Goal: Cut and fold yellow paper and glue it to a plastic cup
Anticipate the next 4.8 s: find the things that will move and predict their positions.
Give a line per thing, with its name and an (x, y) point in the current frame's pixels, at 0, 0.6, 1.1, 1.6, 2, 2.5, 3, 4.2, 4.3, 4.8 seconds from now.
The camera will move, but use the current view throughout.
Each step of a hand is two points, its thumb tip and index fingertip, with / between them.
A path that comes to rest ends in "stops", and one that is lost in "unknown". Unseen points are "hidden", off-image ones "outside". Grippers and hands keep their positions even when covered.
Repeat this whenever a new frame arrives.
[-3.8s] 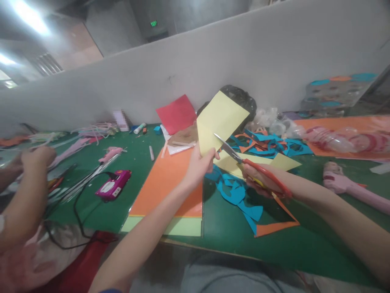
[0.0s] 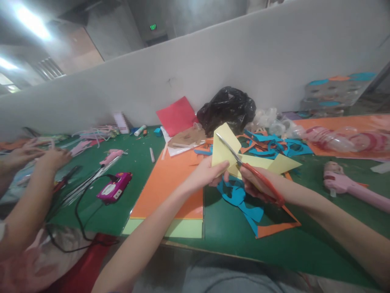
scissors with red and yellow handles: (245, 168) (246, 169) (247, 167) (246, 161) (240, 171) (237, 181) (244, 186) stops
yellow paper sheet with diagonal fold: (224, 151) (227, 150) (225, 153) (224, 156) (223, 152) (225, 155) (233, 158) (284, 137) (283, 136) (281, 139)
left hand: (233, 160)/(226, 178) (233, 164)/(225, 181) (234, 167)/(224, 184) (236, 171)/(228, 176) (236, 171)/(228, 165) (236, 169)/(229, 162) (235, 168)/(237, 165) (247, 169)/(243, 160) (247, 169)/(245, 160) (247, 168)/(246, 160)
right hand: (234, 167)/(242, 185) (232, 168)/(244, 186) (235, 168)/(246, 189) (237, 165)/(248, 174) (239, 173)/(250, 177) (239, 178)/(246, 182) (239, 163)/(246, 173) (272, 139)/(272, 135) (271, 143)/(270, 136) (273, 146)/(268, 138)

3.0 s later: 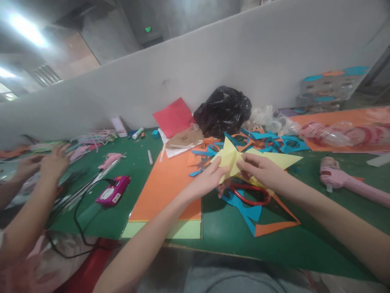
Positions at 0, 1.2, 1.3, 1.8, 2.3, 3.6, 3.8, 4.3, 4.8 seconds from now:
yellow paper sheet with diagonal fold: (230, 158) (279, 134) (278, 134) (276, 137) (270, 142) (251, 153) stops
left hand: (231, 167)/(233, 164) (245, 168)/(240, 159) (245, 168)/(243, 159) (245, 166)/(244, 159) (237, 164)/(239, 157) (238, 150)/(238, 152) (239, 146)/(239, 148) (238, 150)/(237, 147) (240, 148)/(243, 148)
right hand: (235, 162)/(243, 172) (267, 138)/(268, 133) (266, 141)/(265, 134) (268, 144)/(263, 136) (261, 148)/(260, 140) (258, 145)/(261, 148) (258, 145)/(261, 148) (258, 143)/(257, 143) (253, 150)/(248, 149)

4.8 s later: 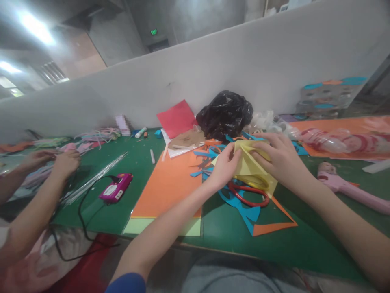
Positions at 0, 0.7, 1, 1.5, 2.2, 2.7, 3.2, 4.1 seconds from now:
left hand: (241, 150)/(244, 150) (247, 154)/(248, 154) (253, 156)/(251, 153) (245, 158)/(248, 155) (241, 151)/(243, 150) (234, 148)/(239, 151) (235, 149)/(232, 150) (234, 150)/(233, 149)
right hand: (254, 152)/(249, 151) (255, 150)/(255, 151) (254, 154)/(252, 154) (252, 151)/(256, 151) (254, 147)/(252, 150) (252, 153)/(249, 154) stops

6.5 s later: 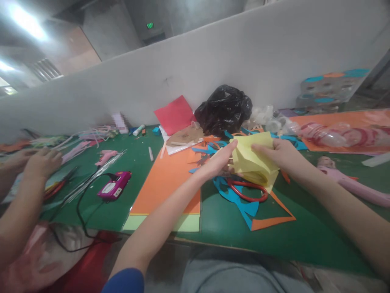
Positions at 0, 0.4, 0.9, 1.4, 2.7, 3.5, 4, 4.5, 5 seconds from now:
yellow paper sheet with diagonal fold: (252, 155) (250, 153) (251, 152) (250, 153) (170, 152) (173, 157) (175, 158) (170, 158) (170, 158)
yellow paper sheet with diagonal fold: hidden hidden hidden hidden (240, 159) (246, 160) (247, 147) (269, 122) (225, 133)
right hand: (251, 147)/(251, 150) (250, 146)/(250, 149) (251, 146)/(251, 150) (251, 146)/(249, 150) (257, 147)/(259, 156) (273, 156)/(260, 148) (270, 138)/(265, 139) (292, 124)/(291, 121) (242, 150)/(242, 151)

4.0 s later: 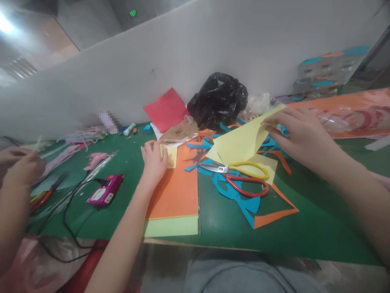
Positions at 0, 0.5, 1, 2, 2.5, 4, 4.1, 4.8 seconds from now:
scissors with red and yellow handles: (234, 173) (234, 173) (234, 173) (234, 173) (232, 172) hidden hidden (243, 151)
yellow paper sheet with diagonal fold: (245, 140) (268, 110) (220, 126) (231, 127) hidden (196, 110) (198, 109) (203, 110)
left hand: (165, 149)/(163, 142) (173, 150)/(176, 145) (234, 140)/(228, 132) (231, 143)/(231, 139) unknown
right hand: (269, 128)/(264, 129) (294, 110)/(292, 108) (239, 144)/(239, 145) (233, 148)/(239, 157) (234, 176)/(242, 173) unknown

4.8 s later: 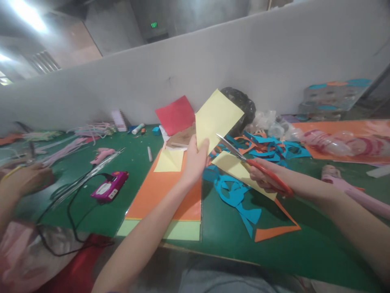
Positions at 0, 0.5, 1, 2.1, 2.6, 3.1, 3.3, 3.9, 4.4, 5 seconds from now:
yellow paper sheet with diagonal fold: (216, 120) (219, 121) (219, 124) (228, 130) (231, 132) (231, 135) (230, 135) (235, 142) stops
left hand: (210, 137)/(208, 140) (211, 138)/(209, 142) (213, 139)/(209, 143) (220, 145)/(218, 146) (223, 146)/(221, 149) (224, 147)/(221, 151) (225, 147)/(222, 152) (228, 151)/(222, 156) (232, 153)/(225, 161) (233, 156)/(226, 167)
right hand: (246, 168)/(250, 172) (243, 165)/(256, 174) (241, 172)/(253, 176) (243, 164)/(253, 179) (245, 166)/(250, 177) (243, 166)/(255, 180) (241, 166)/(254, 179) (241, 172)/(251, 178) stops

